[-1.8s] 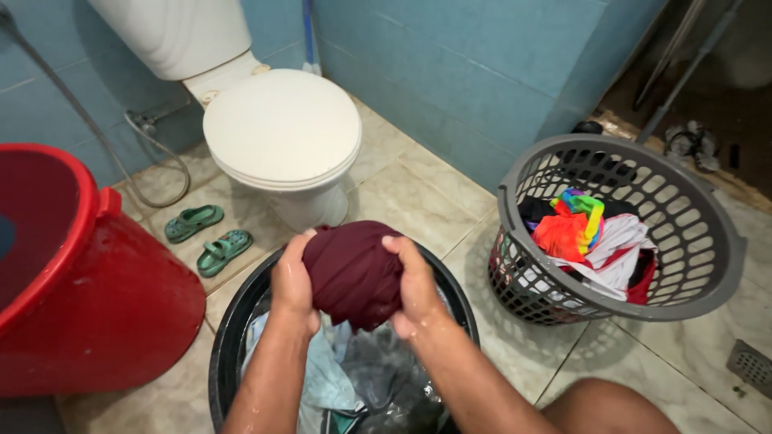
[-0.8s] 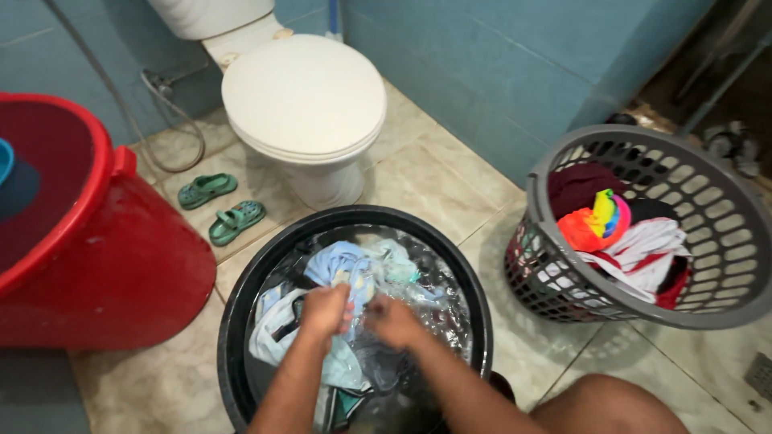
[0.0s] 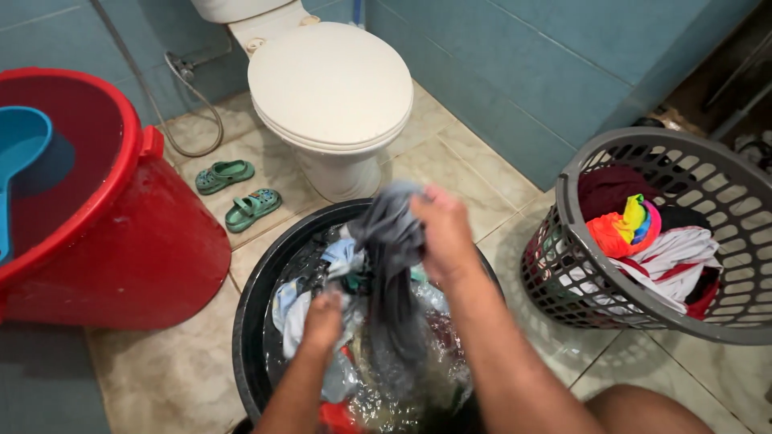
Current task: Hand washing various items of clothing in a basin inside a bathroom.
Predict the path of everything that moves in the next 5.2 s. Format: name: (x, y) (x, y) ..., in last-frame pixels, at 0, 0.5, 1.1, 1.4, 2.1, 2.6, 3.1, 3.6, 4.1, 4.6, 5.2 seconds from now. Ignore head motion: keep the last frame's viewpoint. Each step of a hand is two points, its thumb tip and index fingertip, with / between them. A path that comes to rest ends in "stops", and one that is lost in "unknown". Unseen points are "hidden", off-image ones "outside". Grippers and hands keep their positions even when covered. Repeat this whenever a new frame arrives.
gray garment: (392, 271) (393, 257) (384, 269) (383, 223) (395, 246) (423, 266) (401, 281) (411, 239) (412, 252) (648, 184) (636, 227)
pale blue garment with teal and black stripes: (308, 323) (308, 323) (308, 323) (308, 323) (308, 323) (308, 323) (308, 323) (308, 323) (308, 323) (308, 323) (337, 303)
left hand: (342, 289)/(332, 294) (376, 286)/(377, 242) (380, 301)/(366, 262) (402, 275)/(376, 249) (364, 212)/(391, 209) (370, 329)/(378, 323) (362, 240)/(402, 241) (373, 208)/(389, 213) (406, 210)/(419, 223) (414, 244)/(417, 259) (357, 329)/(332, 320)
right hand: (409, 202)/(400, 196) (401, 273)/(399, 247) (377, 270)/(394, 271) (388, 195)/(385, 198) (450, 245)/(394, 256) (462, 216)/(446, 222) (442, 226)/(401, 241) (472, 224)/(434, 218) (443, 226)/(418, 243) (630, 193)/(610, 194) (380, 304)/(383, 310)

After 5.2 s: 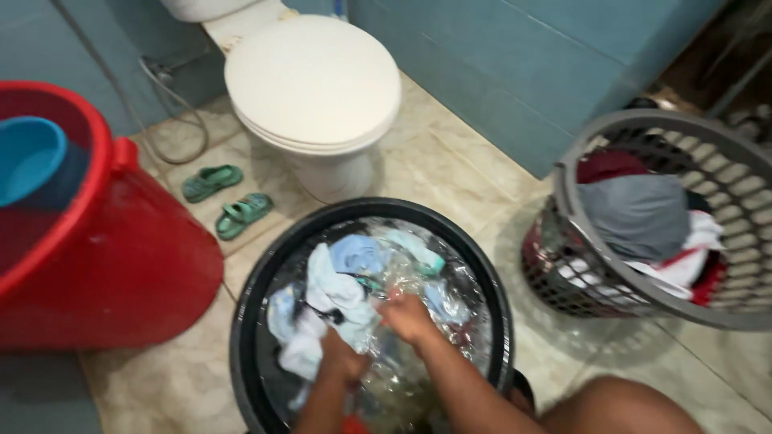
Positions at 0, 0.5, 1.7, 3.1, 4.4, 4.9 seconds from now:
pale blue garment with teal and black stripes: (332, 307) (386, 239) (357, 264) (387, 245) (389, 240) (409, 253)
left hand: (355, 332)/(330, 324) (364, 218)/(373, 217) (370, 298)/(353, 269) (354, 210)/(383, 204) (354, 221)/(361, 212) (420, 229)/(414, 239)
right hand: (376, 306)/(380, 311) (425, 258)/(406, 264) (381, 286)/(389, 247) (456, 233)/(404, 248) (448, 236)/(416, 214) (433, 225)/(407, 231)

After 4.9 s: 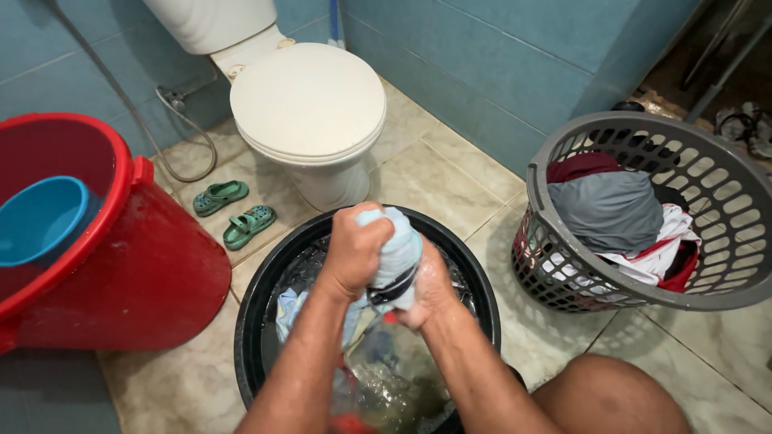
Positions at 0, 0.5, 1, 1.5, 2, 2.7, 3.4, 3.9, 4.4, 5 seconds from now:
pale blue garment with teal and black stripes: (392, 256) (519, 186) (620, 235) stops
light blue patterned garment: (293, 313) (293, 313) (293, 313) (317, 324) (306, 314) (352, 202) (356, 234) (352, 244) (375, 267) (395, 255)
left hand: (389, 228)/(384, 237) (403, 235)/(386, 225) (372, 309)/(367, 316) (347, 349)/(332, 328) (325, 304)/(321, 302) (379, 269)/(296, 232) (330, 210)/(337, 203) (309, 220)/(331, 207) (300, 289)/(343, 293) (329, 222)/(348, 209)
right hand: (405, 226)/(381, 232) (592, 185)/(551, 166) (434, 247)/(432, 255) (355, 320)/(349, 299) (343, 296)/(351, 292) (376, 116)/(373, 128) (478, 227)/(467, 245) (415, 235)/(387, 236) (389, 244)/(366, 233) (423, 232)/(395, 222)

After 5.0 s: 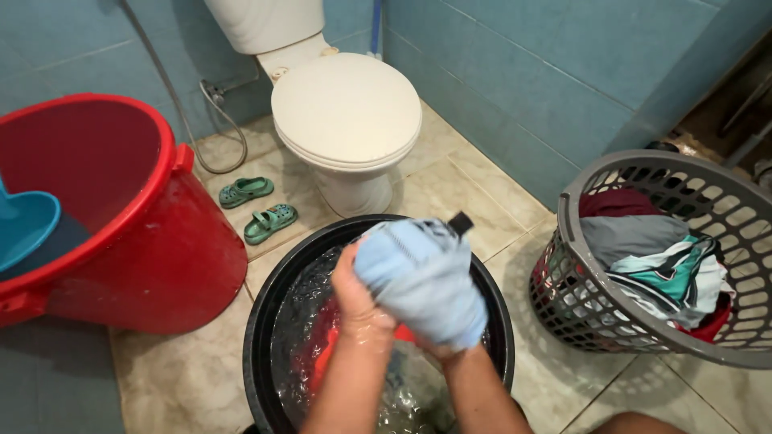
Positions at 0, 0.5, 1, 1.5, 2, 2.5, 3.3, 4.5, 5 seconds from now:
light blue patterned garment: (420, 280) (399, 260) (402, 308) (455, 240) (684, 263) stops
pale green and yellow printed garment: (416, 392) (416, 392) (416, 392) (416, 392) (416, 392) (416, 392) (336, 281) (358, 271) (366, 228)
left hand: (362, 241)/(382, 230) (340, 247)/(342, 230) (408, 289)/(402, 289) (411, 199)/(442, 208) (543, 241)/(536, 250) (353, 323)/(355, 333) (379, 334)/(338, 290) (358, 315)/(338, 284) (300, 259)/(323, 256)
right hand: (456, 261)/(428, 248) (473, 234)/(427, 230) (411, 271)/(391, 284) (561, 232)/(525, 218) (623, 245)/(614, 256) (372, 319)/(373, 316) (346, 232)/(350, 236) (373, 286)/(378, 280) (436, 166)/(419, 154)

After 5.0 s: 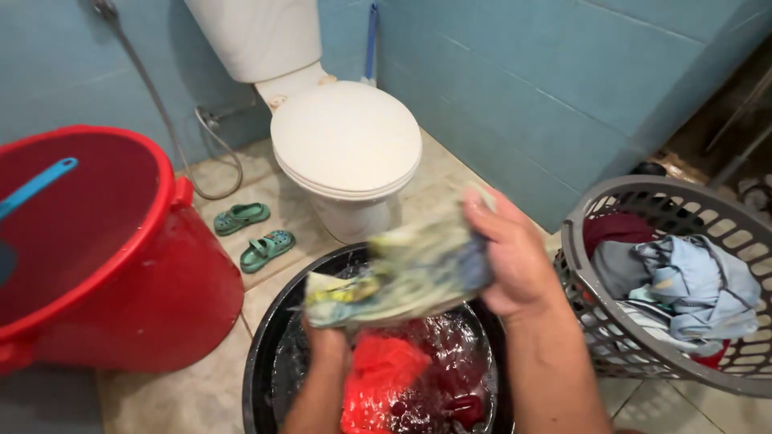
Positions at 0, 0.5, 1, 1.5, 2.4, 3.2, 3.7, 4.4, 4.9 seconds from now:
pale green and yellow printed garment: (404, 271) (390, 313) (432, 312) (403, 335) (404, 345) (418, 325) (553, 243) (620, 261) (620, 261)
bright orange garment: (380, 380) (380, 380) (380, 380) (380, 380) (380, 380) (380, 380) (380, 380) (375, 389) (367, 399)
left hand: (313, 291)/(335, 287) (350, 285)/(385, 276) (359, 341)/(372, 351) (367, 292)/(406, 299) (373, 299)/(392, 301) (399, 284)/(410, 294) (380, 281)/(388, 281) (362, 384)/(371, 391) (349, 424)/(340, 393)
right hand: (468, 199)/(446, 186) (446, 284)/(400, 293) (452, 264)/(430, 276) (441, 302)/(400, 317) (425, 317)/(403, 324) (438, 296)/(420, 304) (633, 265)/(604, 254) (381, 431)/(395, 375) (370, 349)/(364, 350)

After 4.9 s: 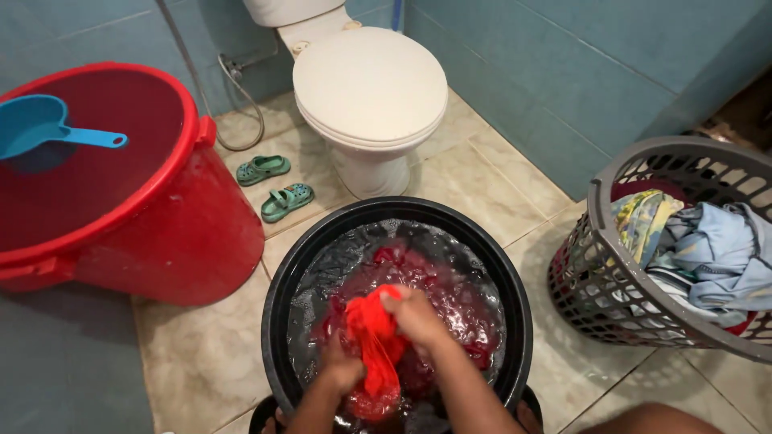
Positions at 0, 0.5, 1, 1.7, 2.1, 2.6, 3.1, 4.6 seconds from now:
bright orange garment: (375, 344) (362, 305) (384, 288) (369, 293) (388, 239) (408, 265) (455, 266) (426, 264)
left hand: (357, 365)/(350, 337) (345, 280)/(368, 292) (361, 278)/(334, 289) (386, 318)/(359, 303) (360, 253)/(361, 251) (379, 239)/(410, 228) (408, 324)/(413, 297) (418, 228)/(424, 229)
right hand: (380, 295)/(374, 296) (328, 321)/(344, 305) (432, 256)/(445, 266) (385, 275)/(399, 271) (421, 177)/(407, 184) (456, 243)/(419, 242) (494, 223)/(472, 225) (466, 237)/(445, 251)

